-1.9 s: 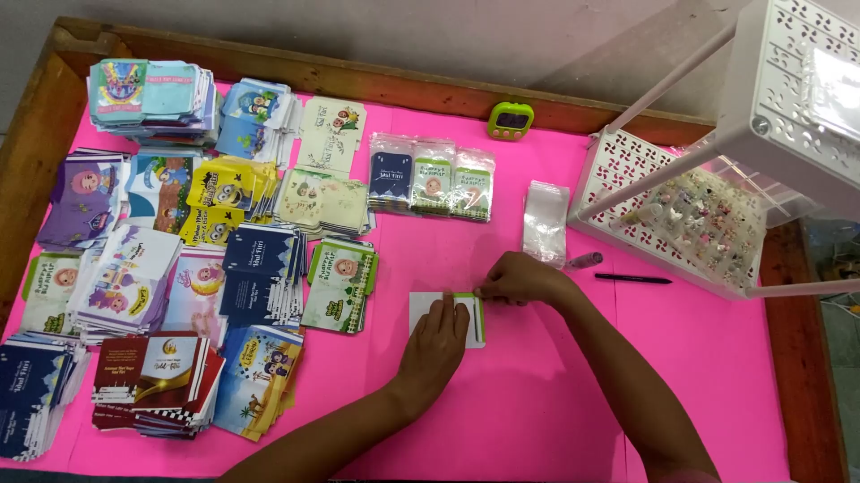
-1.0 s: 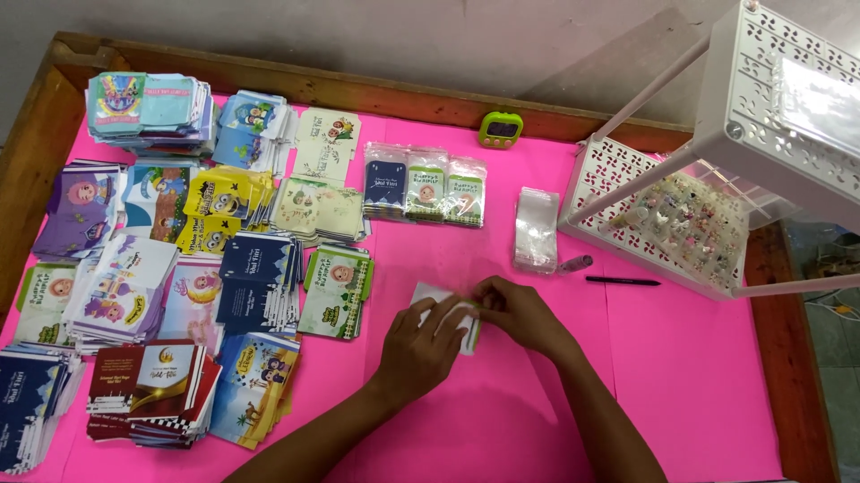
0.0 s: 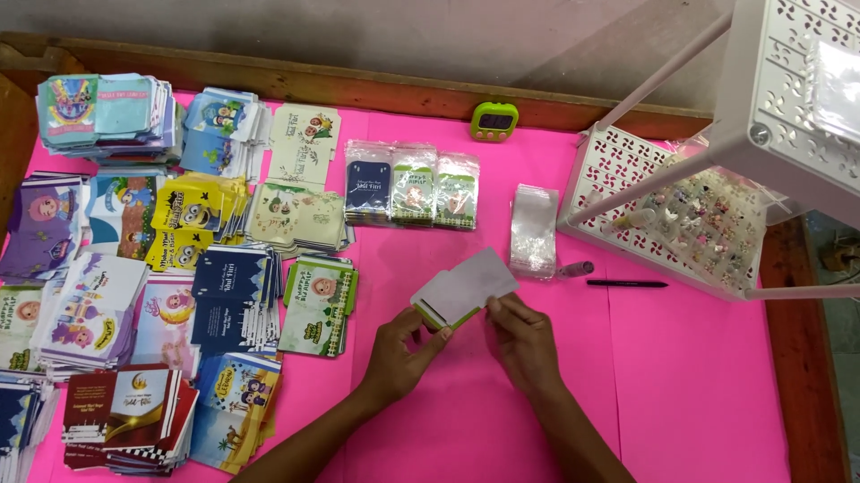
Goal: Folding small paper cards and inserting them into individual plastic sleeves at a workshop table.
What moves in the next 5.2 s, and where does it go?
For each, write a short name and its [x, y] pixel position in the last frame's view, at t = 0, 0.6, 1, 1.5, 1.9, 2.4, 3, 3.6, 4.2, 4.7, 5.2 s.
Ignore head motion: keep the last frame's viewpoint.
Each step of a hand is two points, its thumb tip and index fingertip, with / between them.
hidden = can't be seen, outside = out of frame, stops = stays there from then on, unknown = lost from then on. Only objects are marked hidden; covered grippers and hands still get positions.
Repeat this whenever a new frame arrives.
green and white printed paper card: [464, 290] [466, 290] [461, 311] [468, 303] [467, 303] [454, 295] [459, 294] [458, 297] [459, 303] stops
left hand: [447, 332]/[439, 336] [446, 329]/[435, 340] [454, 341]/[442, 344] [450, 332]/[452, 320] [450, 334]/[452, 322] [431, 317]/[436, 309] stops
right hand: [490, 306]/[492, 315] [527, 297]/[506, 294] [474, 327]/[477, 293] [465, 323]/[473, 299] [460, 322]/[474, 299] [462, 327]/[469, 298] [460, 327]/[470, 296] [461, 331]/[470, 298] [457, 328]/[465, 303] stops

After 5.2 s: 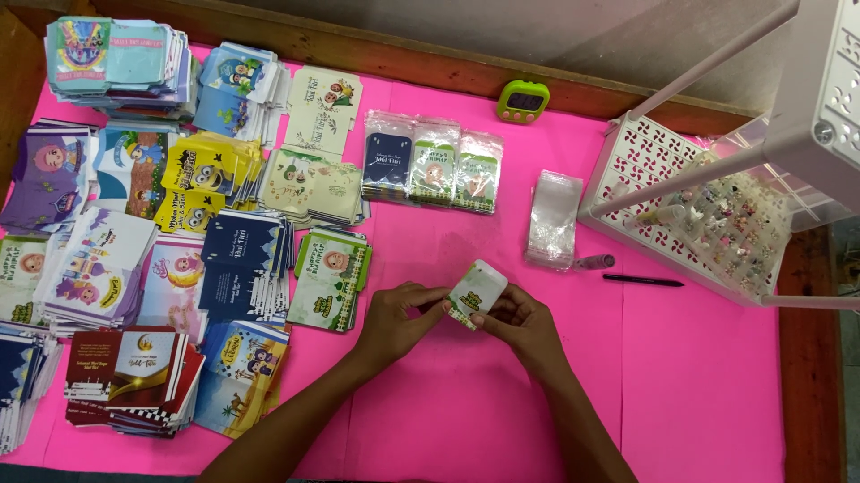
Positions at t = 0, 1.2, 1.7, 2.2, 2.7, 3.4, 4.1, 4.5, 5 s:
green and white printed paper card: [474, 294] [477, 300] [477, 302] [476, 291] [460, 311] [448, 302] [465, 308] stops
left hand: [444, 302]/[455, 290] [445, 305]/[456, 295] [445, 305]/[456, 295] [445, 298]/[453, 288] [435, 294]/[441, 285] [433, 315]/[441, 299] [433, 316]/[442, 299] [433, 318]/[446, 291] [438, 323]/[454, 297]
right hand: [469, 319]/[476, 290] [482, 302]/[486, 310] [489, 300]/[492, 312] [475, 308]/[487, 295] [458, 332]/[451, 321] [440, 322]/[450, 343] [479, 339]/[487, 359] [496, 339]/[503, 357] [459, 291]/[465, 313]

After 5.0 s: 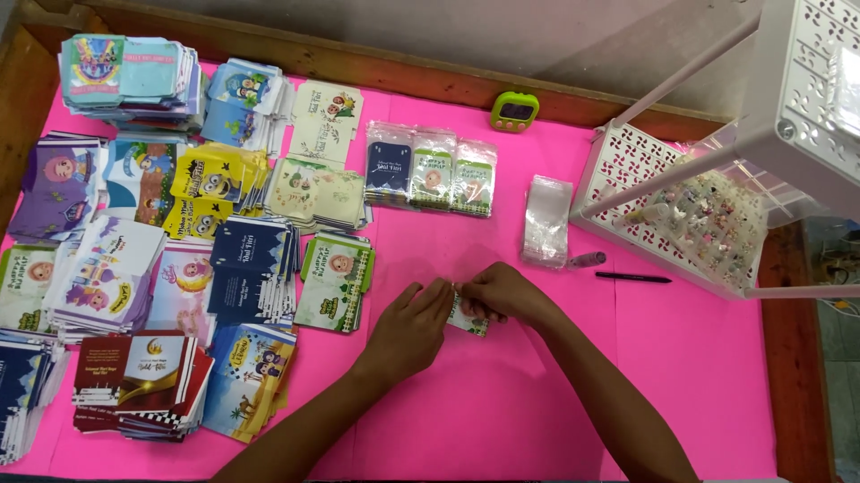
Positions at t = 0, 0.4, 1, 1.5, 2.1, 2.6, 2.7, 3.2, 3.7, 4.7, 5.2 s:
green and white printed paper card: [465, 311] [465, 310] [464, 304] [482, 311] [466, 331] [461, 330] [461, 331] [452, 327] [472, 303] stops
left hand: [438, 321]/[454, 296] [442, 323]/[457, 294] [472, 334]/[444, 300] [483, 358]/[478, 335] [456, 324]/[453, 300] [454, 316]/[452, 294] [454, 317]/[455, 295] [445, 307]/[447, 290] [449, 317]/[456, 293] [429, 290]/[415, 253] [426, 284]/[409, 253]
right hand: [458, 290]/[464, 311] [482, 300]/[488, 317] [485, 308]/[493, 310] [482, 301]/[508, 283] [470, 316]/[479, 292] [467, 316]/[473, 313] [465, 318]/[469, 312] [454, 321]/[462, 314] [499, 285]/[516, 260] [475, 313]/[471, 295] [477, 307]/[488, 294]

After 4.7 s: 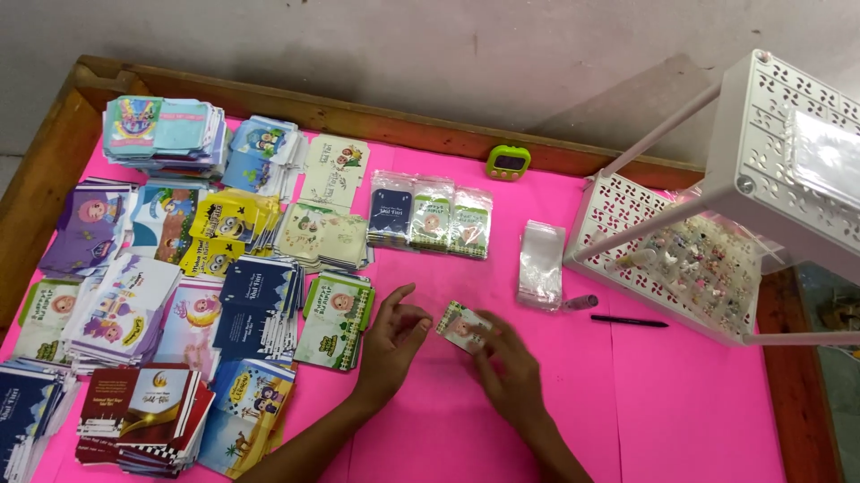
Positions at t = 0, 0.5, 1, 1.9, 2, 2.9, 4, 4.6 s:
green and white printed paper card: [464, 327] [466, 335] [464, 341] [452, 337] [447, 332] [455, 327] [463, 326] [466, 325]
left hand: [427, 323]/[415, 287] [424, 318]/[409, 287] [426, 318]/[410, 289] [438, 332]/[426, 299] [433, 326]/[421, 295] [440, 331]/[435, 331] [447, 340]/[445, 333] [445, 339]/[447, 330]
right hand: [471, 347]/[468, 329] [476, 343]/[486, 330] [472, 353]/[477, 346] [471, 351]/[471, 333] [472, 353]/[470, 340] [481, 345]/[481, 337] [479, 348]/[482, 347] [478, 349]/[483, 338]

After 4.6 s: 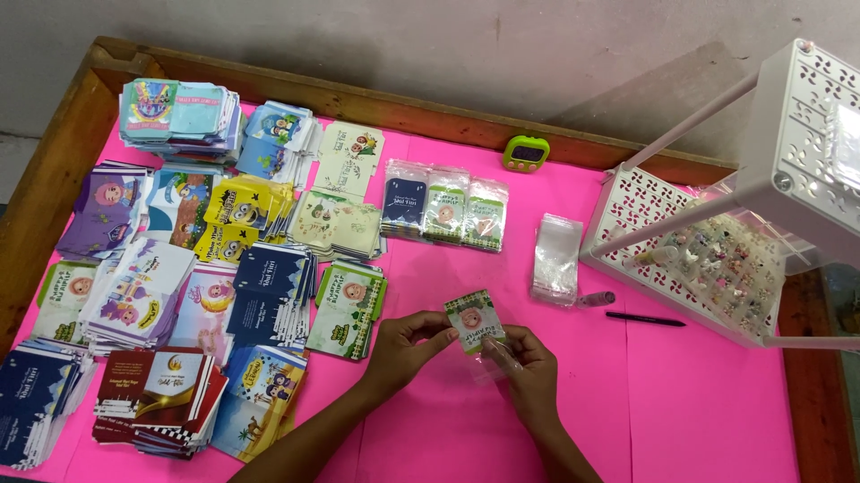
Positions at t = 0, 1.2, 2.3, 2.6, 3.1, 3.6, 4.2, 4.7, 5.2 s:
green and white printed paper card: [474, 321] [446, 306] [495, 357] [503, 360] [472, 313] [488, 223] stops
green and white printed paper card: [345, 310] [345, 310] [345, 310] [345, 310] [345, 310] [345, 310] [345, 310] [345, 310] [347, 291]
clear plastic sleeve: [488, 345] [450, 298] [499, 352] [509, 352] [475, 301] [489, 216] stops
left hand: [453, 335]/[455, 326] [459, 340]/[453, 322] [468, 360]/[466, 360] [475, 365]/[473, 367] [449, 326]/[449, 326] [449, 326]/[449, 307] [453, 335]/[454, 314] [451, 338]/[455, 319] [386, 305]/[358, 285]
right hand: [486, 345]/[491, 335] [498, 337]/[491, 322] [474, 354]/[470, 346] [489, 342]/[491, 337] [483, 340]/[483, 332] [499, 242]/[513, 236] [471, 250]/[482, 224] [470, 261]/[490, 228] [456, 358]/[464, 319]

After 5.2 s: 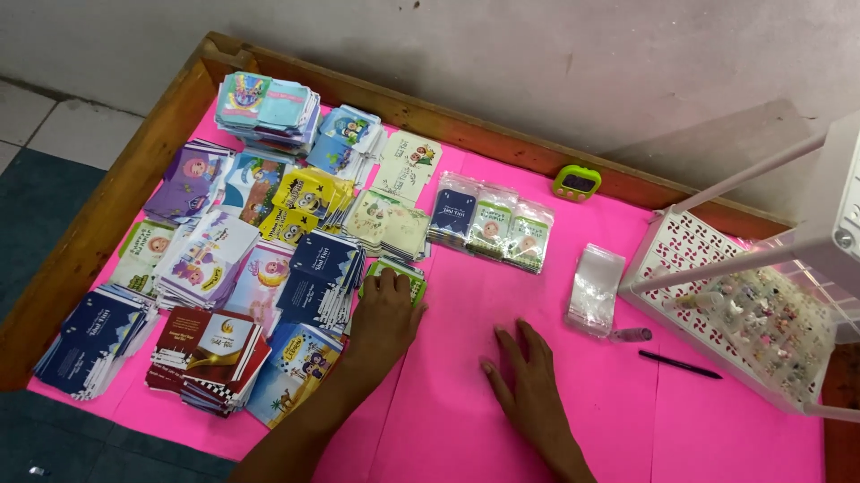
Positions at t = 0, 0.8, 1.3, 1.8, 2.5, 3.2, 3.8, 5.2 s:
green and white printed paper card: [391, 286] [411, 275] [480, 376] [491, 343] [487, 336] stops
small purple glue tape dispenser: [632, 334] [632, 334] [632, 334] [632, 334] [539, 385] [498, 402] [516, 332] [533, 375]
left hand: [425, 305]/[401, 282] [424, 283]/[417, 286] [485, 351]/[484, 345] [485, 363]/[495, 345] [485, 364]/[495, 354] stops
right hand: [486, 367]/[499, 330] [488, 370]/[500, 331] [508, 366]/[513, 340] [605, 343]/[629, 350] [525, 379]/[531, 363] [486, 395]/[494, 385] [502, 323]/[511, 320] [516, 367]/[526, 362]

